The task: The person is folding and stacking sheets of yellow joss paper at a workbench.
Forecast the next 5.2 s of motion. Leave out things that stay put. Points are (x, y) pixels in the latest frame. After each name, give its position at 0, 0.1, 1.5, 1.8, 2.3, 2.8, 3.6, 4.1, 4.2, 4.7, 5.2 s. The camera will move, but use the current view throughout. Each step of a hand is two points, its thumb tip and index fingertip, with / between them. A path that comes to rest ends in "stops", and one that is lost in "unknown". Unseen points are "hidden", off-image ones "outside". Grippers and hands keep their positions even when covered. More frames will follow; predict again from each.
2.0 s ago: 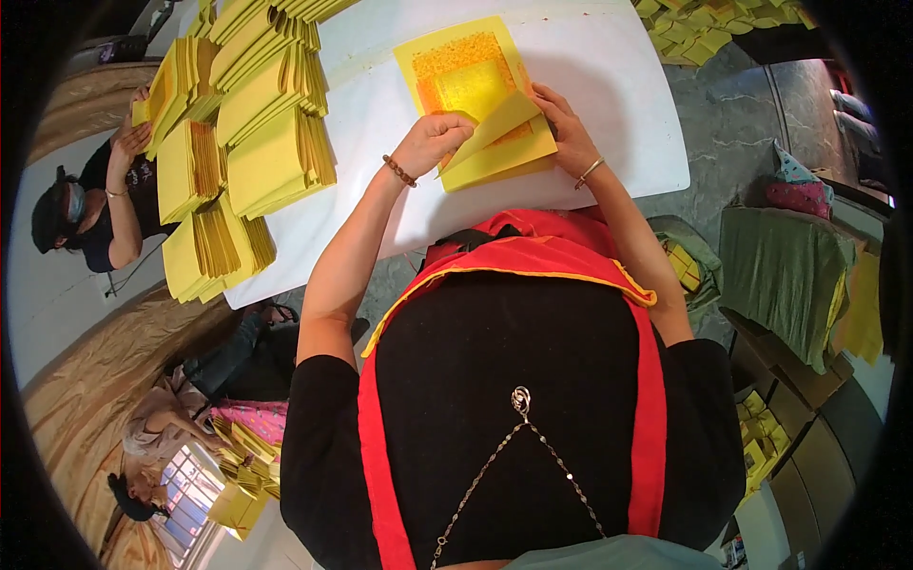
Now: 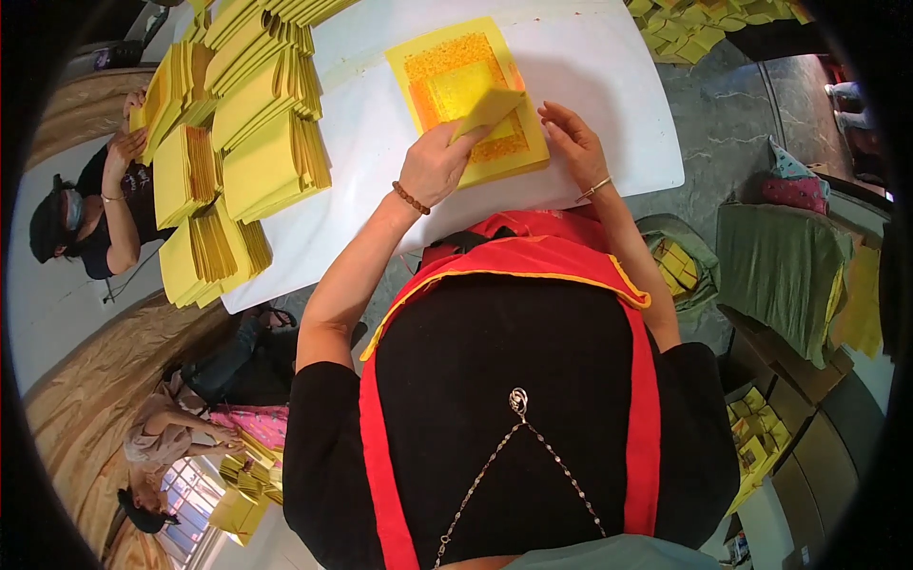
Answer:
left hand: (469, 149)/(483, 123) (482, 162)/(495, 129) (460, 141)/(455, 136) (457, 139)/(450, 136) (453, 138)/(449, 134) (471, 156)/(478, 128) (464, 148)/(460, 140) (460, 151)/(460, 147) (459, 151)/(461, 147) (454, 149)/(454, 143) (467, 156)/(471, 146)
right hand: (550, 127)/(545, 106) (548, 128)/(542, 107) (550, 94)/(542, 86) (537, 131)/(538, 112) (531, 143)/(538, 112) (528, 142)/(528, 110) (538, 135)/(536, 115) (534, 142)/(532, 121) (535, 144)/(532, 123) (550, 124)/(532, 121) (526, 98)/(508, 101)

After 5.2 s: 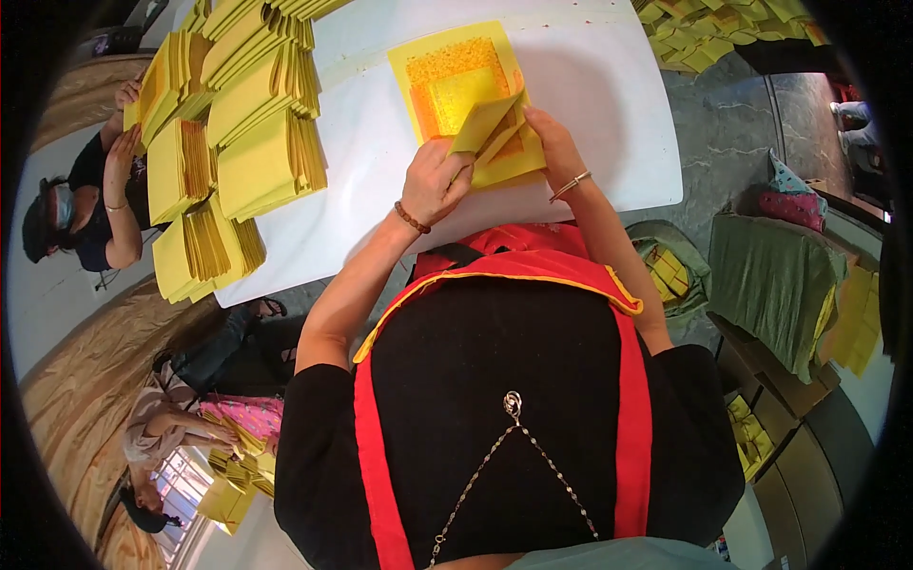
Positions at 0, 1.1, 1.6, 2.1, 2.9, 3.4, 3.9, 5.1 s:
left hand: (465, 165)/(469, 155) (444, 142)/(450, 145) (428, 131)/(437, 132) (431, 133)/(439, 133) (444, 144)/(449, 145) (445, 150)/(450, 150) (446, 151)/(451, 151) (453, 162)/(456, 162)
right hand: (528, 107)/(509, 108) (539, 110)/(517, 108) (530, 123)/(519, 109) (528, 126)/(533, 100) (544, 112)/(523, 109) stops

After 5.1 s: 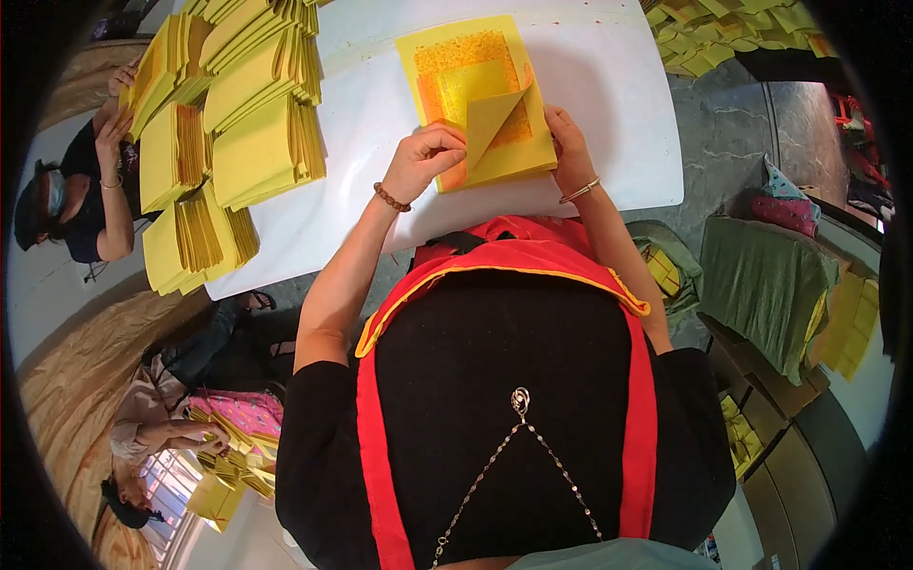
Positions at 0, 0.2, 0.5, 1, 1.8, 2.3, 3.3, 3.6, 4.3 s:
stack of yellow joss paper sheets with orange print: (479, 105) (481, 107) (481, 105) (472, 100) (470, 98) (462, 99) (475, 97) stops
left hand: (459, 155)/(462, 155) (462, 157)/(464, 157) (456, 152)/(457, 152) (460, 128)/(463, 119) (456, 87)/(465, 89) (426, 93)/(435, 93) (450, 95)/(458, 97) (454, 95)/(461, 98) (458, 94)/(459, 86)
right hand: (551, 108)/(531, 107) (548, 110)/(532, 108) (544, 114)/(531, 107) (539, 111)/(519, 101) (465, 163)/(471, 115) (596, 93)/(583, 81) (521, 81)/(496, 74) (513, 87)/(494, 77) (504, 91)/(495, 85)

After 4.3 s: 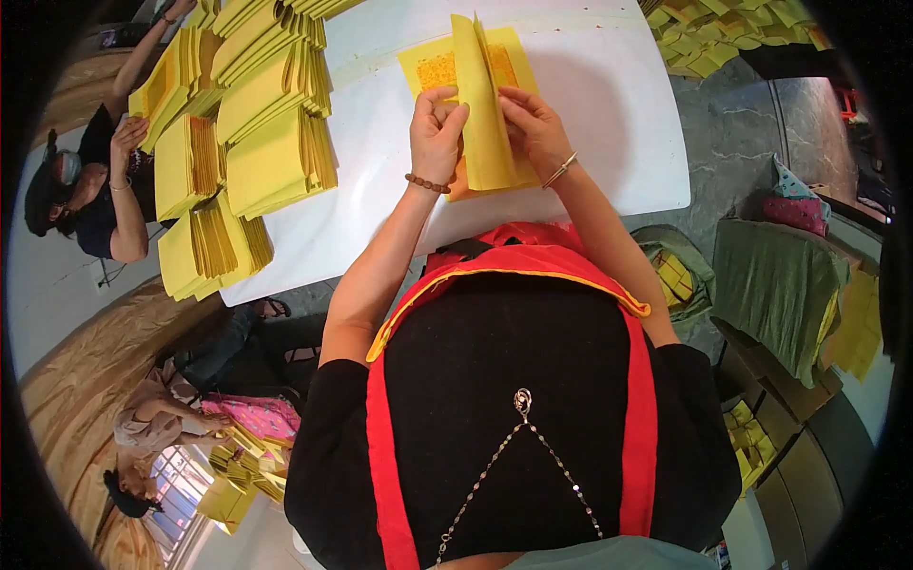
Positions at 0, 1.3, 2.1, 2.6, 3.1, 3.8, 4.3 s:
right hand: (507, 99)/(499, 93) (508, 105)/(497, 96) (518, 110)/(519, 95) (529, 103)/(520, 104) (518, 110)/(519, 115) (517, 110)/(512, 101) (528, 102)/(509, 102)

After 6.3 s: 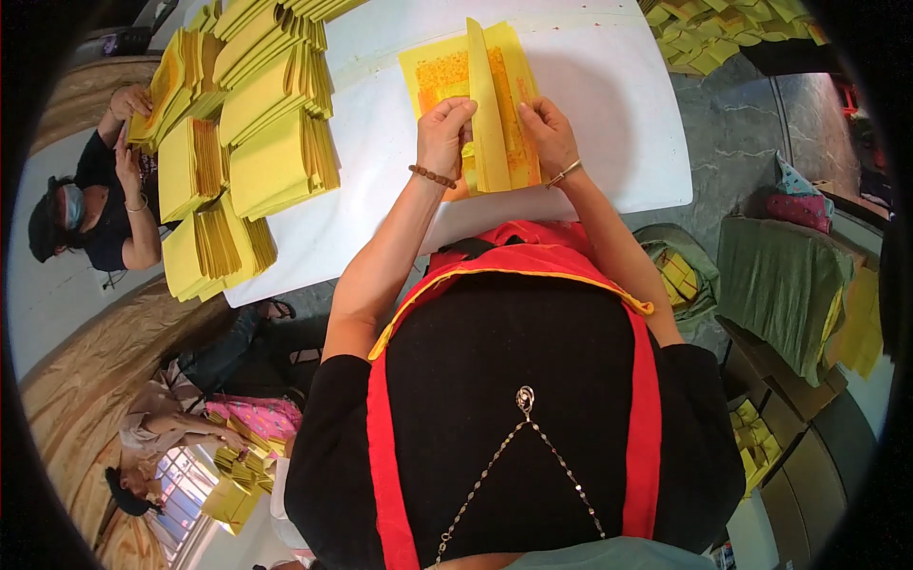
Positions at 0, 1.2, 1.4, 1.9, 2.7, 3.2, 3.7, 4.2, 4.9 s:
right hand: (520, 107)/(517, 112) (516, 109)/(524, 100) (510, 115)/(511, 112) (525, 119)/(538, 84) (491, 138)/(497, 107) (507, 112)/(503, 91) (523, 106)/(511, 92) (522, 108)/(506, 93) (523, 104)/(506, 98)

